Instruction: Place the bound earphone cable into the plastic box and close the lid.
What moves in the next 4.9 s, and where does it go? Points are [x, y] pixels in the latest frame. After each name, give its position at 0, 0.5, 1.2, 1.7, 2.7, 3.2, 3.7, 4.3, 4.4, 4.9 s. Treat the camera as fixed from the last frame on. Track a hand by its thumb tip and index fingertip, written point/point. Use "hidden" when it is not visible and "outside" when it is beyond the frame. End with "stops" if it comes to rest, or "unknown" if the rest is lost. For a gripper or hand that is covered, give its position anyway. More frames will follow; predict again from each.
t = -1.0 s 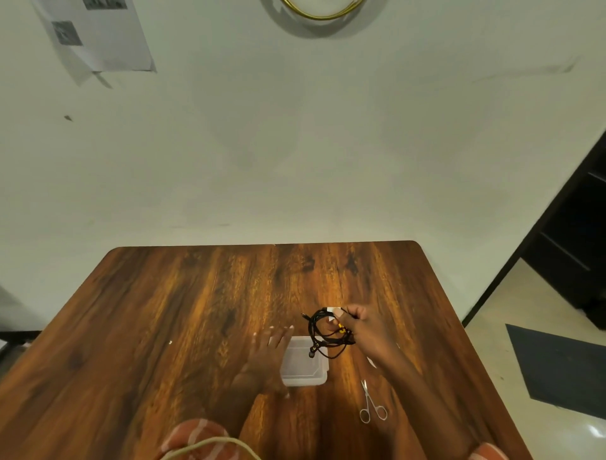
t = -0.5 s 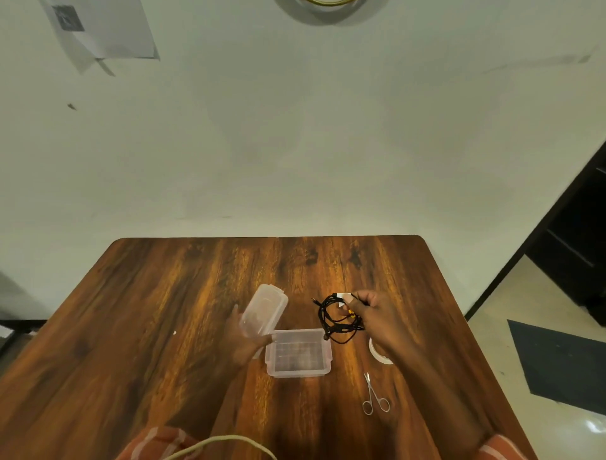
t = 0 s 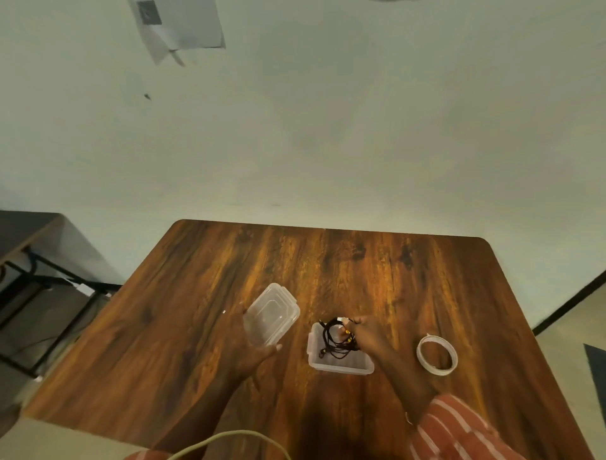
coiled black earphone cable: [338, 339] [338, 348] [344, 350] stops
clear plastic lid: [272, 315] [313, 322] [345, 343] [347, 347] stops
white tape roll: [437, 355] [437, 355] [437, 355] [437, 355] [435, 353] [361, 327] [337, 346] stops
small metal scissors: [423, 408] [423, 408] [423, 408] [423, 408] [423, 408] [423, 408] [423, 408] [423, 410] [423, 414] [367, 362]
left hand: [286, 348]/[262, 315] [315, 349]/[291, 301] [334, 347]/[321, 314] [331, 345]/[320, 338] [308, 342]/[311, 352] [306, 349]/[312, 345] [310, 340]/[315, 354] [311, 341]/[317, 353] [311, 343]/[316, 350] [313, 351]/[318, 352]
right hand: [345, 324]/[341, 335] [352, 325]/[351, 335] [378, 351]/[378, 345] [374, 357]/[378, 354] [434, 372]/[435, 353] [365, 350]/[359, 342] [369, 366]/[372, 353] [413, 402]/[420, 404] [409, 393]/[412, 402] [378, 354]/[394, 359]

